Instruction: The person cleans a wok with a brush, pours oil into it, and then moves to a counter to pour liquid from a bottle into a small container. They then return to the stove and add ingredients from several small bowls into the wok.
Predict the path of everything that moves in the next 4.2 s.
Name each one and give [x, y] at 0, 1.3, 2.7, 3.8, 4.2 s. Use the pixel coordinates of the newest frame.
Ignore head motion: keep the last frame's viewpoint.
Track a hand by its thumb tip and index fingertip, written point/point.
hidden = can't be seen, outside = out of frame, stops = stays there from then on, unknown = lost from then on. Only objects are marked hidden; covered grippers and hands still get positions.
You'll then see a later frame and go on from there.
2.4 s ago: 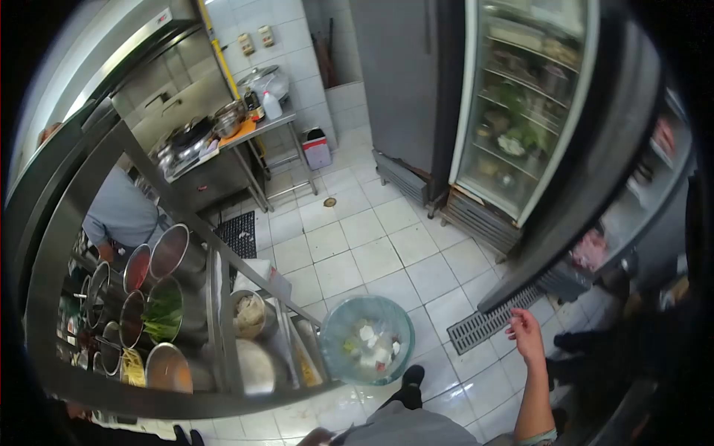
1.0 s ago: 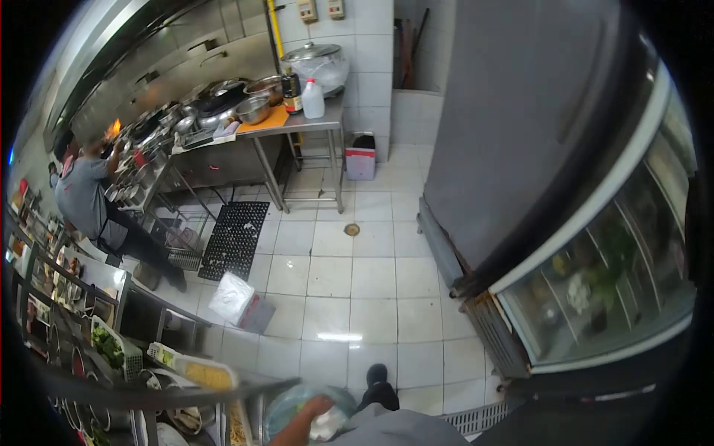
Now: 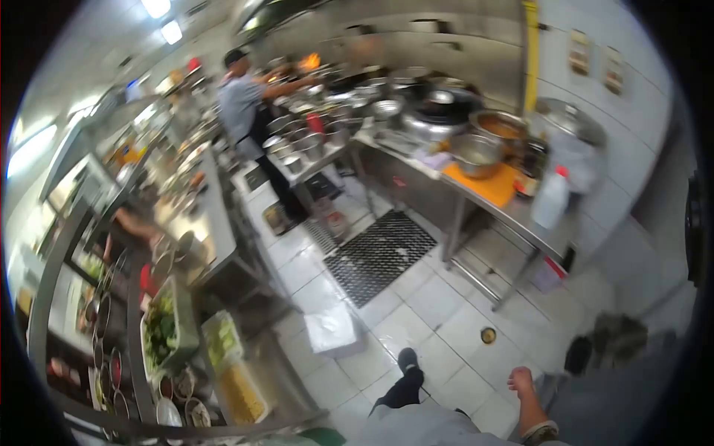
long metal ladle with wooden handle: hidden [462, 117] [429, 75] [468, 97] [512, 128]

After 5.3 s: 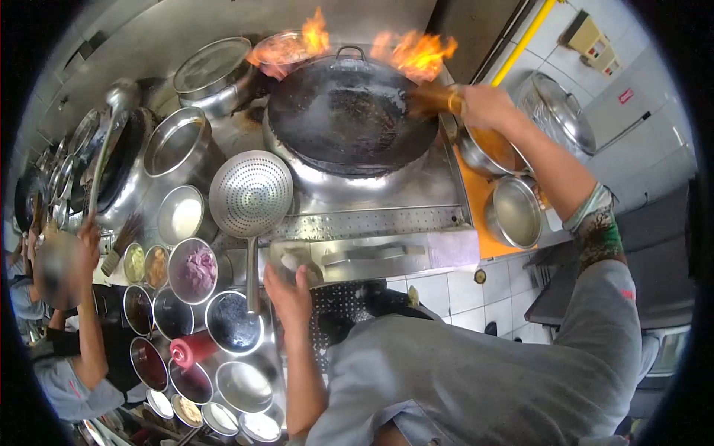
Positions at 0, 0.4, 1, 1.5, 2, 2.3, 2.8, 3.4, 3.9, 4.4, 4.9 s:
black wok: [351, 115] [351, 115] [351, 115] [351, 115] [354, 110] [356, 111] [354, 109] [357, 117] [291, 88] [210, 52] [215, 20]
bamboo wok brush: [437, 101] [367, 98] [329, 87] [382, 108] [391, 99] [339, 103] [408, 130] [396, 140] [479, 154] [457, 214] [458, 225]
gray-white cloth: [295, 265] [294, 260] [322, 225] [363, 184] [368, 182] [372, 183] [372, 179] [360, 202] [278, 152] [218, 84] [208, 34]
left hand: [305, 269]/[271, 263] [306, 266]/[285, 262] [294, 211]/[307, 209] [344, 154]/[355, 166] [357, 161]/[366, 166] [362, 160]/[372, 165] [362, 158]/[369, 161] [351, 186]/[355, 186] [267, 135]/[278, 136] [211, 65]/[211, 69] [222, 31]/[204, 41]
right hand: [469, 111]/[469, 105] [404, 104]/[401, 102] [368, 103]/[357, 88] [423, 111]/[420, 110] [420, 95]/[418, 95] [379, 99]/[373, 95] [449, 125]/[438, 120] [453, 143]/[440, 137] [525, 198]/[527, 172] [487, 253]/[491, 237] [483, 265]/[491, 246]

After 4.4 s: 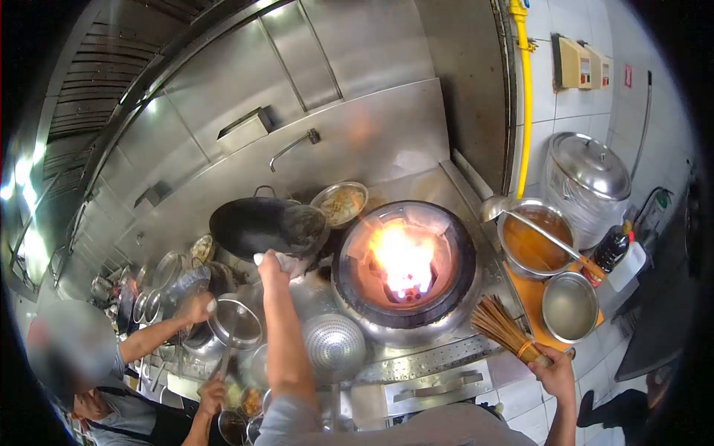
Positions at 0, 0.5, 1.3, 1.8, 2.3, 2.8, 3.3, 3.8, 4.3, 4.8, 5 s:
black wok: [269, 229] [263, 197] [320, 239] [404, 266] stops
bamboo wok brush: [509, 334] [511, 342] [512, 340] [514, 330] [527, 345] [532, 332] [514, 333] [512, 324] [502, 326] [475, 353] [484, 345]
gray-white cloth: [283, 263] [262, 218] [305, 295] [395, 335] [396, 380] [489, 349] [467, 396] [480, 376] [368, 396] [383, 393] [378, 395]
left hand: [273, 249]/[274, 249] [273, 214]/[261, 223] [292, 276]/[300, 274] [384, 321]/[393, 321] [402, 387]/[400, 375] [489, 358]/[484, 341] [472, 388]/[465, 393] [490, 377]/[476, 378] [377, 399]/[362, 395] [394, 393]/[374, 389] [394, 396]/[367, 391]
right hand: [532, 369]/[538, 350] [529, 381]/[538, 360] [525, 377]/[535, 358] [535, 362]/[539, 345] [546, 377]/[551, 360] [550, 370]/[555, 351] [536, 354]/[537, 339] [528, 355]/[533, 332] [507, 370]/[514, 345] [514, 362]/[504, 348] [510, 351]/[505, 344]

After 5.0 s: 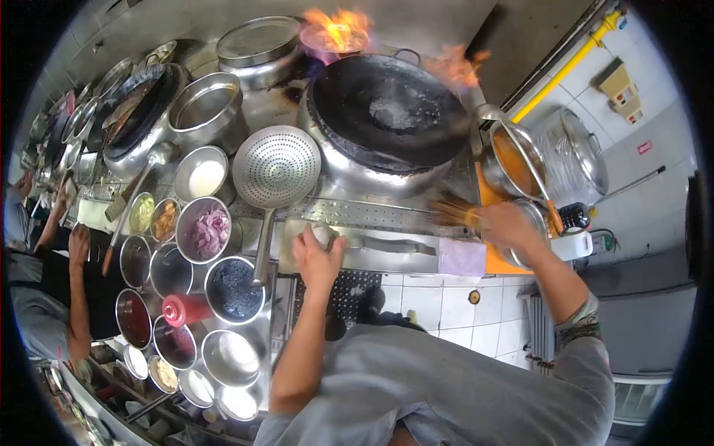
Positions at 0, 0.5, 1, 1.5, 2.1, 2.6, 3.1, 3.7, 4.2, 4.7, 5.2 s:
bamboo wok brush: [460, 214] [509, 182] [387, 102] [364, 92] [395, 117] [445, 101] [458, 68] [414, 100] [414, 90] [399, 69] [409, 63]
left hand: [340, 241]/[310, 227] [359, 260]/[339, 239] [381, 302]/[368, 285] [336, 340]/[319, 332] [315, 364]/[306, 357] [313, 368]/[306, 358] [316, 357]/[310, 346] [338, 334]/[336, 322] [334, 331]/[331, 319] [326, 335]/[325, 324] [325, 333]/[323, 322]
right hand: [485, 231]/[479, 223] [544, 210]/[542, 188] [418, 109]/[413, 98] [406, 103]/[398, 91] [433, 122]/[428, 108] [457, 123]/[450, 111] [454, 102]/[455, 95] [431, 119]/[429, 108] [425, 115]/[430, 107] [409, 99]/[412, 90] [420, 92]/[421, 84]

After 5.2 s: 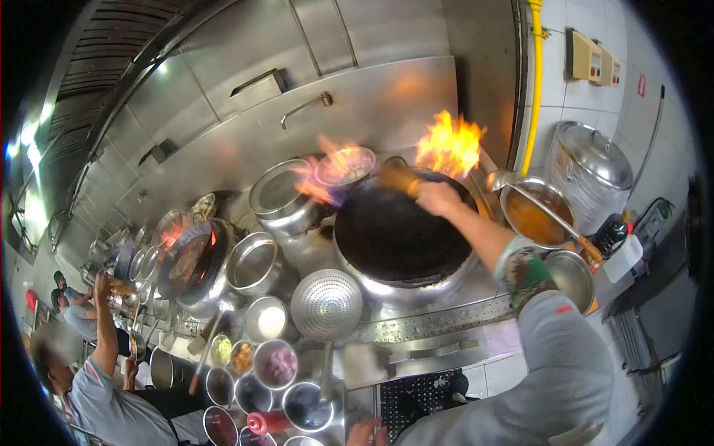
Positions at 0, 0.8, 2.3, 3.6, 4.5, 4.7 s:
bamboo wok brush: [402, 181] [431, 254] hidden hidden hidden hidden
left hand: [379, 431]/[377, 424] [402, 421]/[401, 411] outside outside outside outside
right hand: [420, 205]/[419, 195] [461, 245]/[449, 234] [454, 360]/[446, 344] outside outside outside

